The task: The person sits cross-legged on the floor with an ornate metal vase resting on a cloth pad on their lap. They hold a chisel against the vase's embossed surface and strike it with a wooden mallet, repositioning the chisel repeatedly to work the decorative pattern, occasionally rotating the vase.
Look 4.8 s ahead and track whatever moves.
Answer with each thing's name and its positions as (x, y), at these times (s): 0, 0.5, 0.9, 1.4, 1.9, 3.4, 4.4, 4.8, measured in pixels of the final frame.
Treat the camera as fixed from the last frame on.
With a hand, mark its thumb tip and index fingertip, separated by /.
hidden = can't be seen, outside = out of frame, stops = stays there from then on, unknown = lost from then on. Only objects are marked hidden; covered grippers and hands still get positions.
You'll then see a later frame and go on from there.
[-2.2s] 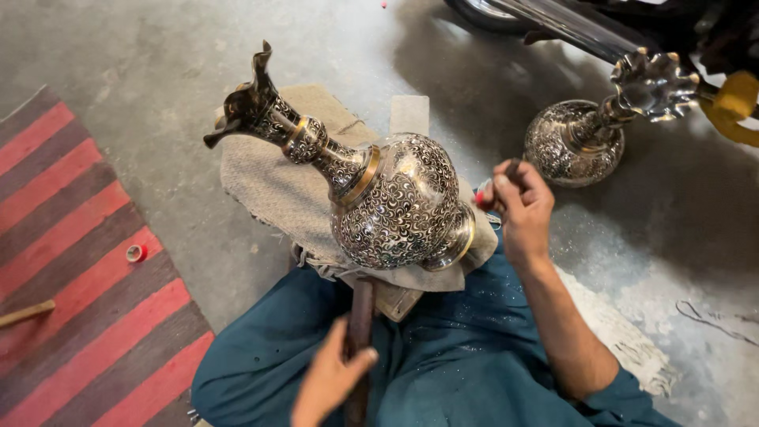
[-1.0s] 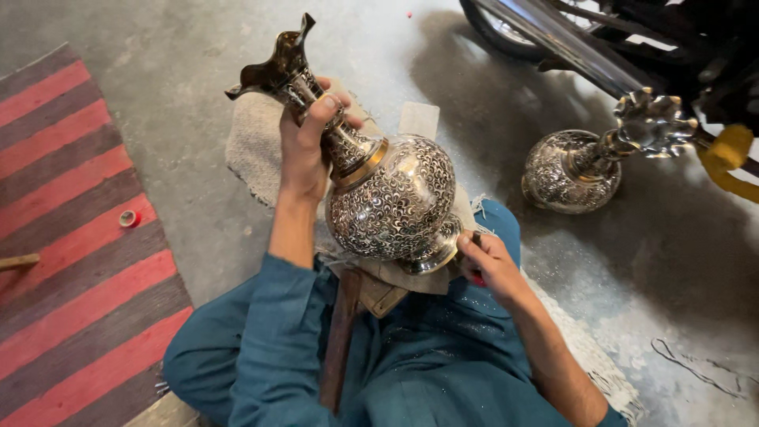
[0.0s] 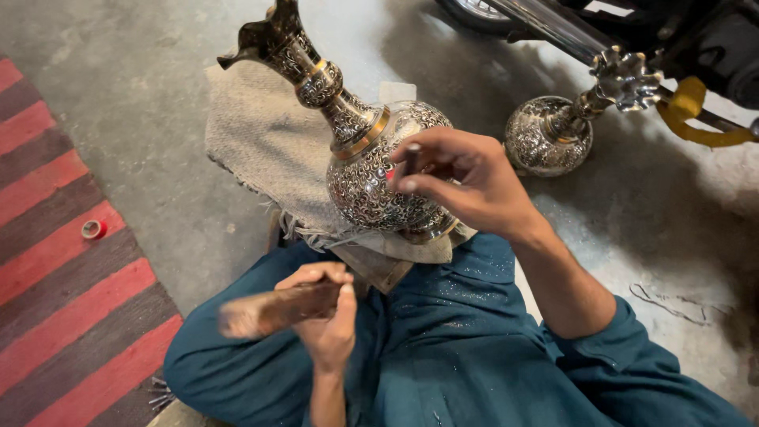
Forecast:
dark wooden mallet stick: (291, 306) (316, 249) (266, 219) (264, 184) (263, 192) (242, 183) (246, 172) (221, 120)
small metal chisel with red tape: (407, 164) (378, 172) (368, 173) (371, 172) (371, 174) (383, 155) stops
left hand: (348, 287)/(311, 275) (347, 268)/(332, 253) (277, 254)/(245, 202) (263, 230)/(236, 155) (258, 210)/(237, 149) (251, 227)/(218, 158) (231, 177)/(247, 112) (241, 180)/(192, 96)
right hand: (405, 184)/(396, 158) (378, 186)/(367, 161) (372, 189)/(362, 167) (375, 188)/(365, 167) (374, 187)/(364, 169) (378, 172)/(378, 145) (379, 171)/(373, 142) (380, 171)/(372, 146)

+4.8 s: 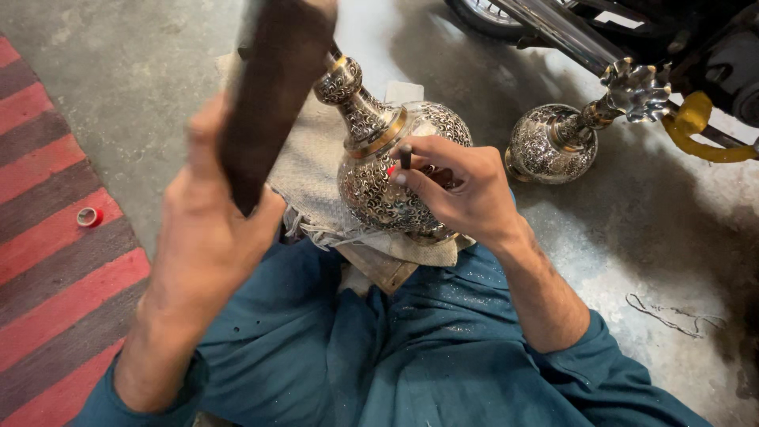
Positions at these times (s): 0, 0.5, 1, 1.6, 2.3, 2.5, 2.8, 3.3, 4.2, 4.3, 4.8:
dark wooden mallet stick: (263, 119) (258, 123) (272, 131) (267, 167) (277, 178) (269, 195) (265, 199) (276, 178) (301, 146) (318, 115) (308, 151)
small metal chisel with red tape: (403, 160) (401, 162) (399, 164) (402, 159) (415, 153) (448, 137) (424, 155) (416, 159) stops
left hand: (269, 180)/(226, 93) (273, 184)/(227, 108) (273, 185)/(236, 109) (235, 180)/(253, 124) (238, 212)/(249, 143) (279, 231)/(252, 175) (294, 246)/(260, 200) (286, 235)/(255, 173) (263, 167)/(297, 92) (296, 179)/(288, 81) (264, 181)/(301, 96)
right hand: (403, 176)/(397, 150) (401, 179)/(395, 153) (403, 178)/(394, 146) (401, 175)/(394, 141) (415, 162)/(413, 135) (443, 149)/(442, 125) (417, 173)/(411, 142) (411, 172)/(409, 148) (405, 174)/(406, 143) stops

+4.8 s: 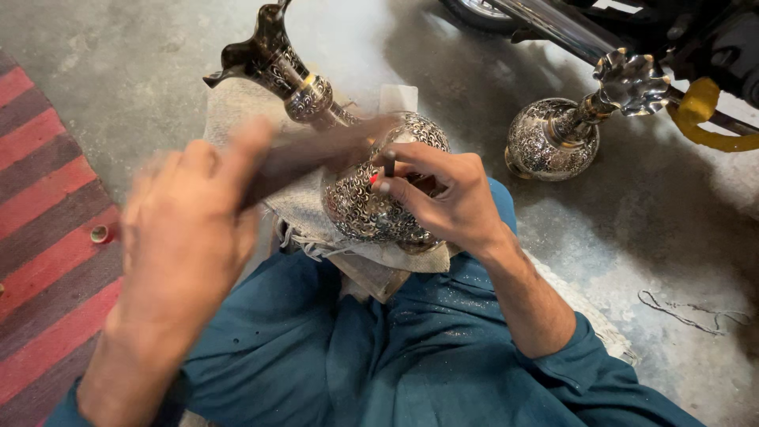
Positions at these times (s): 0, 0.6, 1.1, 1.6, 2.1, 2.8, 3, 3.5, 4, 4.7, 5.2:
dark wooden mallet stick: (279, 170) (267, 152) (245, 123) (257, 201) (283, 270) (253, 227) (274, 210) (278, 215) (234, 222) (249, 220) (276, 215)
small metal chisel with red tape: (387, 168) (384, 170) (382, 173) (414, 148) (366, 176) (366, 180) (364, 180) stops
left hand: (239, 201)/(264, 118) (241, 189)/(233, 100) (246, 177)/(217, 97) (252, 240)/(235, 183) (335, 279)/(306, 258) (284, 260)/(231, 210) (282, 255)/(243, 187) (267, 249)/(240, 187) (264, 247)/(217, 199) (261, 245)/(235, 187) (260, 248)/(242, 195)
right hand: (382, 185)/(377, 158) (383, 188)/(377, 162) (382, 191)/(374, 164) (408, 163)/(402, 140) (373, 200)/(347, 169) (376, 199)/(355, 175) (374, 200)/(351, 176) (369, 201)/(346, 178) (373, 204)/(344, 175) stops

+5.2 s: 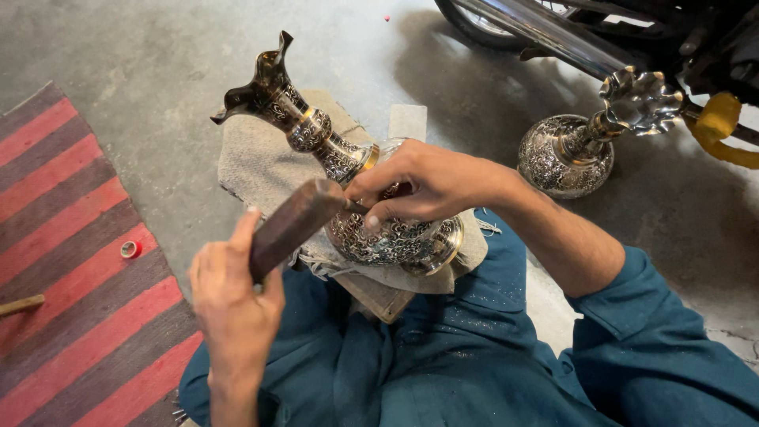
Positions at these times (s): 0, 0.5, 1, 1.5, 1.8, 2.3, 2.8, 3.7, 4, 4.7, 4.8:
dark wooden mallet stick: (282, 237) (230, 246) (273, 243) (259, 237) (211, 235) (219, 228) (235, 230) (256, 230) (231, 239) (275, 213) (277, 222)
small metal chisel with red tape: (358, 209) (356, 200) (357, 202) (357, 200) (357, 199) (360, 196) (358, 196) (359, 192) (361, 182) (357, 189) (358, 190)
left hand: (268, 268)/(250, 220) (270, 267)/(242, 241) (277, 273)/(253, 219) (257, 262)/(226, 206) (266, 250)/(216, 208) (276, 258)/(236, 226) (271, 250)/(225, 199) (269, 255)/(240, 190) (281, 264)/(245, 229) (272, 250)/(247, 182) (273, 256)/(255, 186)
right hand: (372, 231)/(343, 204) (367, 223)/(340, 191) (367, 224)/(342, 197) (367, 224)/(342, 198) (367, 224)/(339, 198) (367, 218)/(345, 190) (365, 219)/(341, 193) (365, 214)/(343, 189) (366, 199)/(346, 175) (366, 210)/(346, 189) (366, 210)/(344, 186)

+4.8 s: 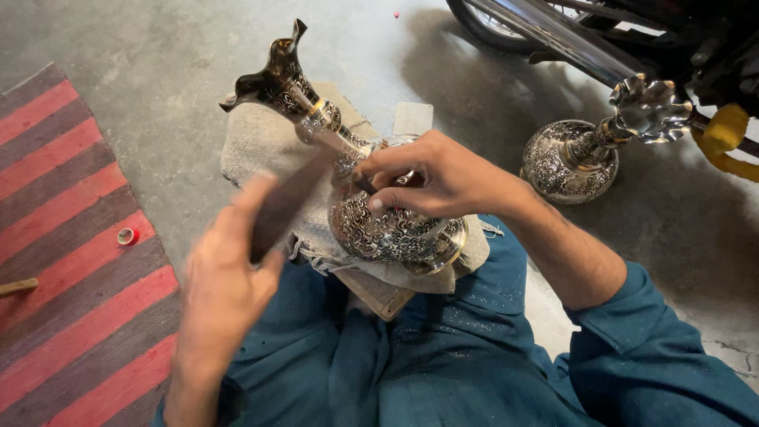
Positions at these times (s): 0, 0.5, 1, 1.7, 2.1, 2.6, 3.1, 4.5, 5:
dark wooden mallet stick: (282, 213) (250, 203) (255, 193) (278, 199) (277, 200) (271, 209) (257, 235) (266, 196) (264, 203)
left hand: (277, 248)/(261, 176) (270, 246)/(234, 187) (275, 240)/(235, 172) (256, 232)/(254, 169) (261, 237)/(256, 171) (255, 245)/(251, 184) (292, 276)/(262, 236) (267, 235)/(242, 165) (276, 239)/(243, 176)

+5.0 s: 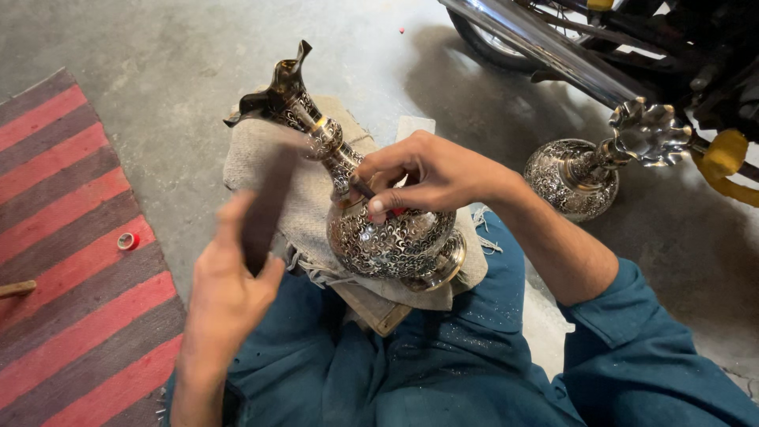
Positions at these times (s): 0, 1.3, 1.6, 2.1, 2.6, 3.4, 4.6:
dark wooden mallet stick: (266, 216) (284, 225) (275, 223) (242, 221) (287, 224) (233, 220) (281, 227)
left hand: (277, 252)/(246, 189) (272, 258)/(260, 193) (275, 253)/(245, 189) (275, 249)/(228, 199) (275, 261)/(261, 196) (275, 247)/(208, 194) (280, 262)/(255, 200)
right hand: (374, 214)/(353, 192) (375, 217)/(352, 203) (376, 220)/(349, 205) (376, 220)/(347, 206) stops

